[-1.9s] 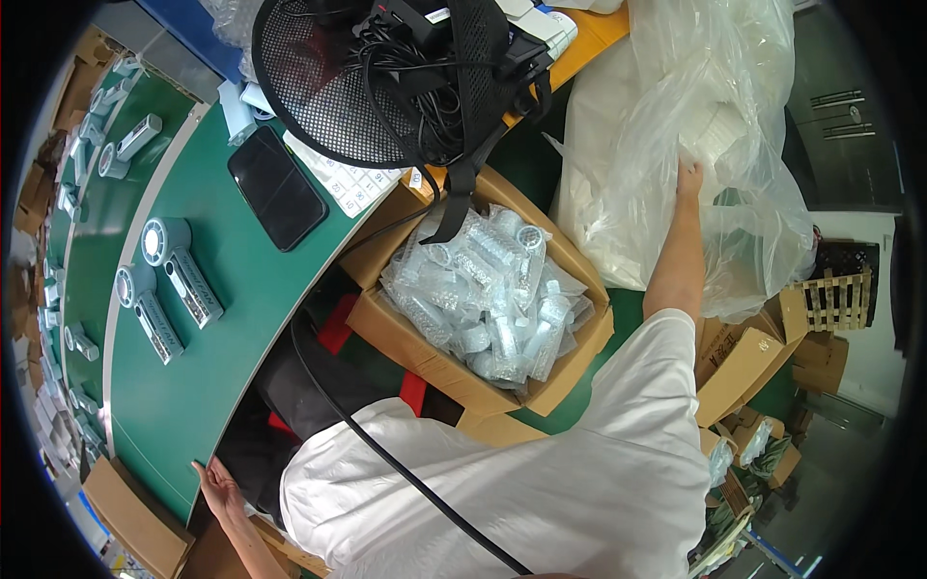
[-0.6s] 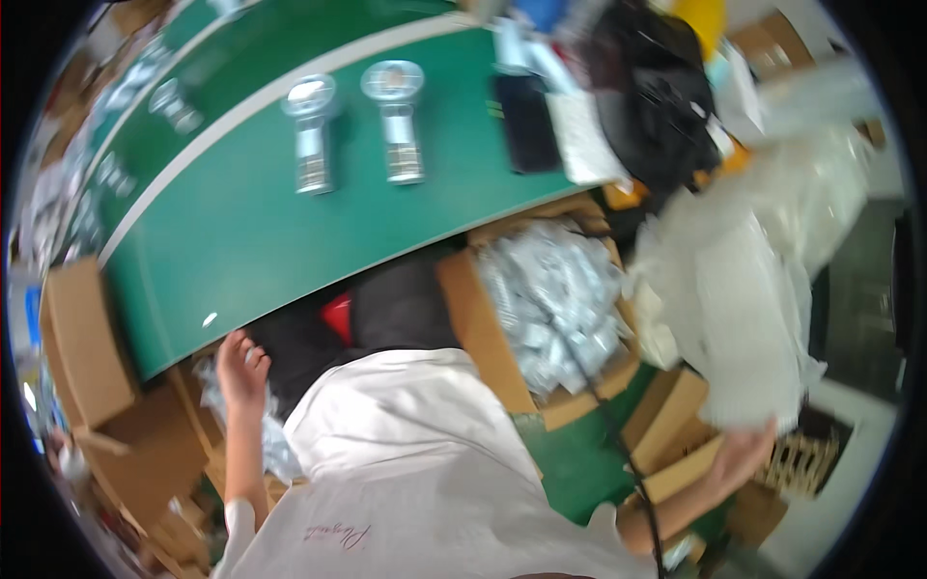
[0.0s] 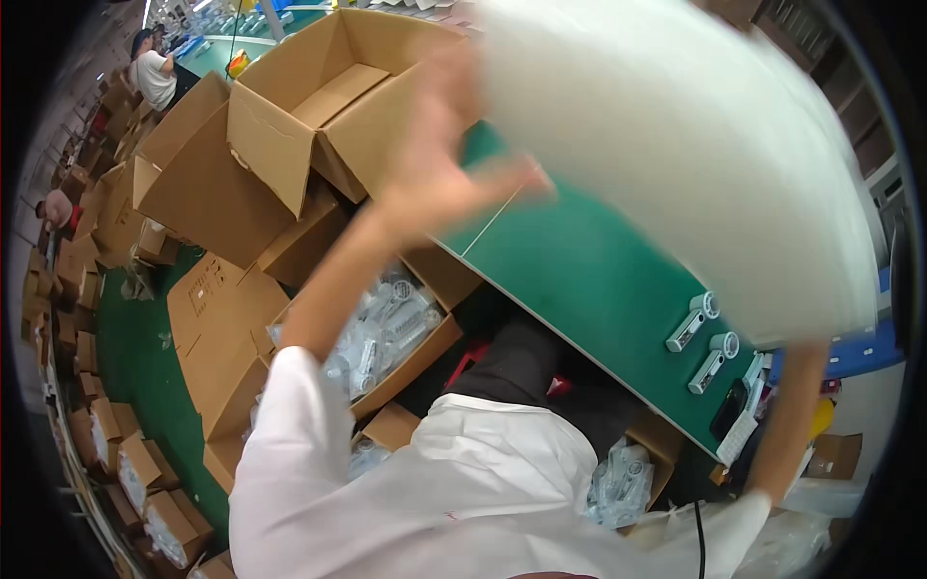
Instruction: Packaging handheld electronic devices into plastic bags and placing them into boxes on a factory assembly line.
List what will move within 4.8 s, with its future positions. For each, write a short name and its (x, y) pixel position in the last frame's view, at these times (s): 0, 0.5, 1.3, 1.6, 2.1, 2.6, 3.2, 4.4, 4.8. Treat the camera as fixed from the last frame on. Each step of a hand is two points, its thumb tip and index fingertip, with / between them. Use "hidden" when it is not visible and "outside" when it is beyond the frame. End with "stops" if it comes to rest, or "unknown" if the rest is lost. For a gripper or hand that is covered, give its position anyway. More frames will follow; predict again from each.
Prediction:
stack of bubble wrap bags: (688, 159) (349, 78) stops
light blue handheld fan: hidden (587, 120) (583, 118) (624, 143) (669, 258) (669, 283) stops
light blue handheld fan: hidden hidden (767, 295) (771, 328) (746, 341) (744, 351) stops
light blue handheld fan: hidden (671, 194) (671, 194) (671, 194) (671, 194) (671, 194) (676, 165) (600, 187) (631, 238)
large translucent plastic sack: (760, 547) (760, 547) (760, 547) (760, 547) (760, 547) (760, 547) (703, 570) (713, 555) (697, 567)
left hand: (545, 187)/(500, 34) (267, 84)/(266, 78) (594, 142)/(581, 108) (611, 168)/(611, 130) (638, 282)/(667, 269) (694, 220)/(699, 200) (677, 175)/(671, 172) (566, 221)/(579, 210) (606, 272)/(620, 265)
right hand: (840, 306)/(833, 267) (746, 184)/(758, 160) (756, 312)/(760, 326) (764, 343)/(761, 359) (729, 364)/(728, 375) (697, 572)/(693, 572) (722, 571)/(730, 574) (713, 550)/(717, 549) (697, 565)/(705, 565)

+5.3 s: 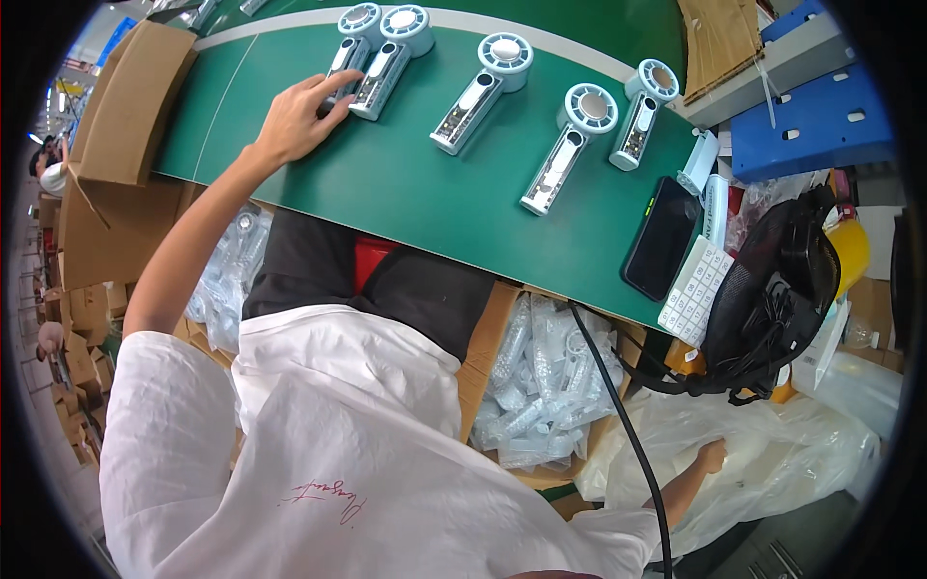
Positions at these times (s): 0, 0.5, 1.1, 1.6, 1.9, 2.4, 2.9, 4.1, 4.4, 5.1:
stack of bubble wrap bags: hidden (690, 471) outside hidden hidden (113, 100) (124, 94) (97, 94) (76, 129) (75, 118)
thin stack of bubble wrap bags: hidden hidden hidden hidden hidden hidden hidden (73, 152) hidden (215, 130)
large translucent plastic sack: (731, 463) (718, 474) (711, 472) stops
left hand: (349, 97)/(358, 75) (360, 104)/(362, 63) (339, 144)/(341, 97) (93, 315)/(178, 43) unknown
right hand: (722, 434)/(730, 433) (733, 441)/(738, 445) outside unknown

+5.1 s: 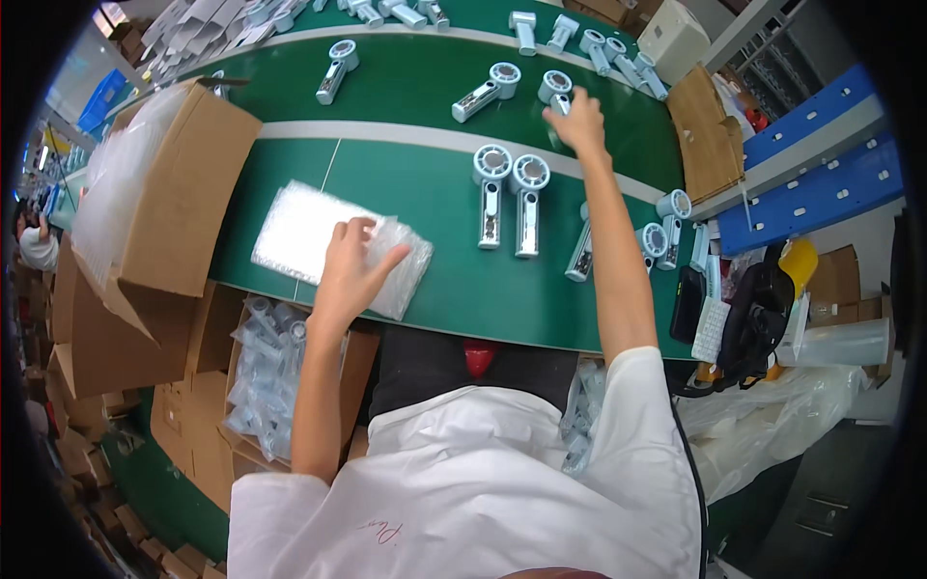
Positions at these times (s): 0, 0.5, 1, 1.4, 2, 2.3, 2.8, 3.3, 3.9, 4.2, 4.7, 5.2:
light blue handheld fan: (558, 98) (596, 90) (592, 203) (514, 234) (372, 275) (386, 226) (401, 89) (382, 127) (413, 181) stops
light blue handheld fan: (487, 91) (487, 91) (487, 91) (487, 91) (487, 91) (487, 91) (538, 99) (588, 110) (582, 160) (581, 217) (541, 224) (397, 258)
bubble wrap bag: hidden hidden hidden (345, 254) (342, 253) (345, 179) (401, 107) (382, 132) (413, 181) stops
left hand: (402, 250)/(373, 231) (380, 284)/(370, 277) (369, 282)/(363, 278) (363, 271)/(362, 267) (334, 246)/(333, 254) (385, 231)/(379, 238) (369, 35)/(356, 42) (378, 84)/(368, 92) (407, 236)/(396, 229) (372, 279)/(365, 273) (374, 274)/(362, 273) (349, 247)/(344, 261)
right hand: (549, 109)/(566, 95) (605, 119)/(602, 98) (586, 244)/(557, 226) (529, 280)/(485, 228) (418, 311)/(411, 271) (407, 265)/(408, 223) (502, 71)/(498, 61) (557, 125)/(570, 119) (594, 206)/(587, 167) (586, 266)/(551, 228) (540, 280)/(514, 229) (423, 299)/(406, 272)

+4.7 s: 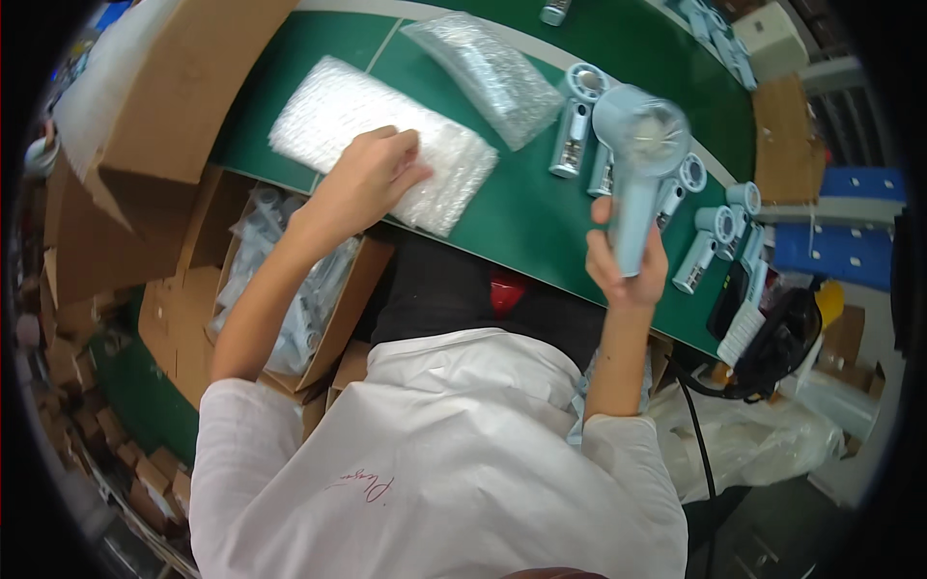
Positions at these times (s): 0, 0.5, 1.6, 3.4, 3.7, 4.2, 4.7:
light blue handheld fan: (639, 166) (448, 161) outside (389, 50) stops
light blue handheld fan: (556, 10) (556, 10) (556, 10) (739, 193) (618, 134) (437, 155) (420, 146)
bubble wrap bag: (384, 145) (375, 144) outside (389, 50) stops
bubble wrap bag: hidden hidden hidden hidden (391, 147) (374, 142) (346, 112)
left hand: (415, 174)/(401, 170) (390, 137)/(381, 152) outside (418, 176)/(402, 182) (418, 169)/(398, 177) (396, 144)/(403, 151) (436, 142)/(430, 149)
right hand: (621, 228)/(602, 162) (469, 215)/(460, 178) (608, 14)/outside (705, 229)/(694, 178) (603, 196)/(649, 150) (450, 205)/(468, 166) (461, 189)/(466, 153)

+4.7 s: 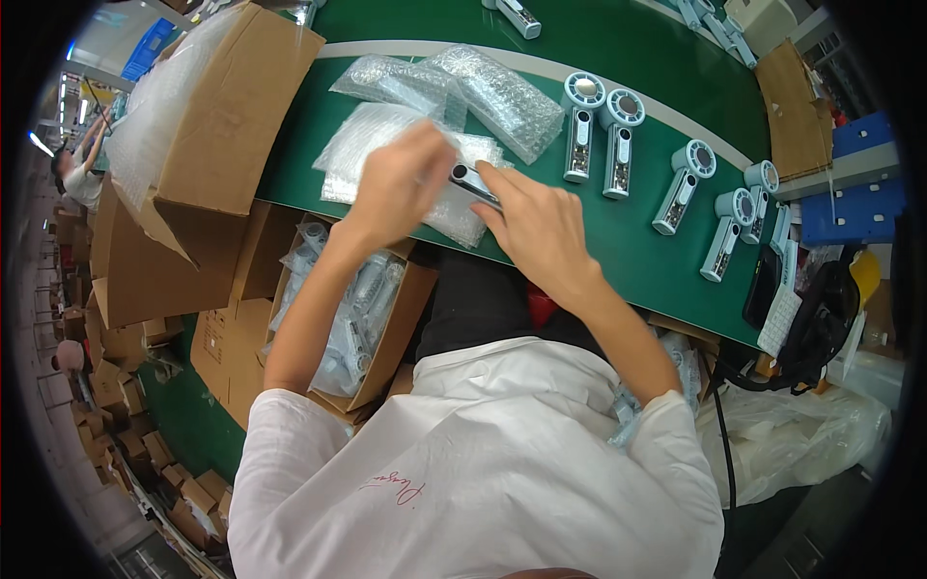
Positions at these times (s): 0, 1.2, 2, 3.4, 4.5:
light blue handheld fan: (442, 166) (368, 61) (318, 74) (364, 113) (364, 113)
light blue handheld fan: (514, 14) (514, 14) (576, 20) (610, 134) (499, 118)
bubble wrap bag: (374, 142) (367, 62) (319, 80) (364, 113) (364, 113)
bubble wrap bag: hidden hidden hidden (419, 180) (434, 59)
left hand: (456, 161)/(452, 168) (368, 2)/(355, 11) (289, 28)/(297, 41) (443, 195)/(438, 189) (534, 147)/(534, 147)
right hand: (485, 202)/(485, 169) (391, 96)/(387, 40) (577, 27)/(596, 16) (636, 181)/(618, 128) (574, 108)/(528, 103)

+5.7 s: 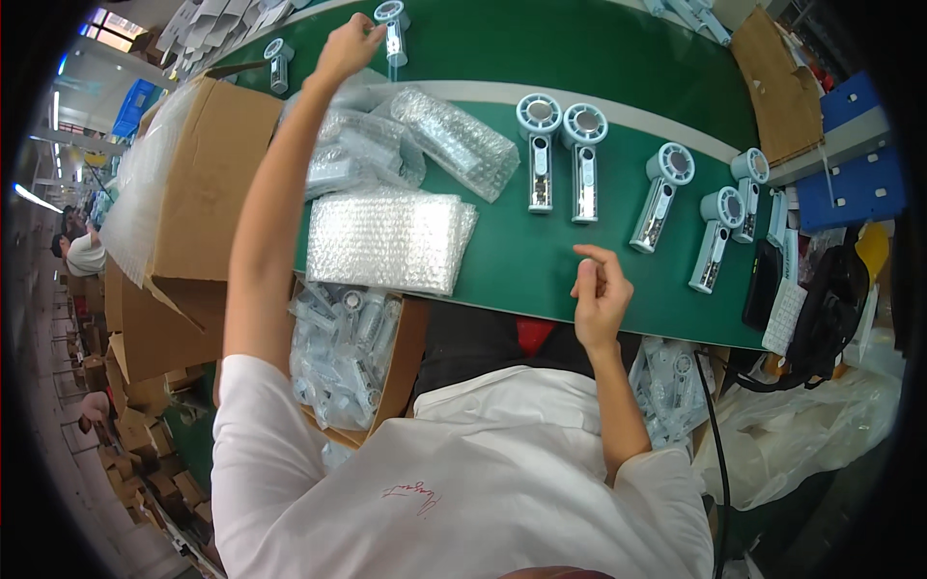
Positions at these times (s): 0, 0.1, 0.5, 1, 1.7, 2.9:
light blue handheld fan: (392, 32) (391, 30) (404, 5) (581, 225) (580, 254) (610, 265)
left hand: (387, 29)/(367, 34) (403, 32)/(378, 34) (413, 28)/(410, 24) (507, 287)/(515, 243) (451, 251)/(419, 251) (420, 257)/(415, 251)
right hand: (582, 263)/(575, 253) (576, 261)/(571, 254) (552, 271)/(550, 264) (544, 251)/(545, 212) (551, 285)/(560, 245) (579, 308)/(599, 242)

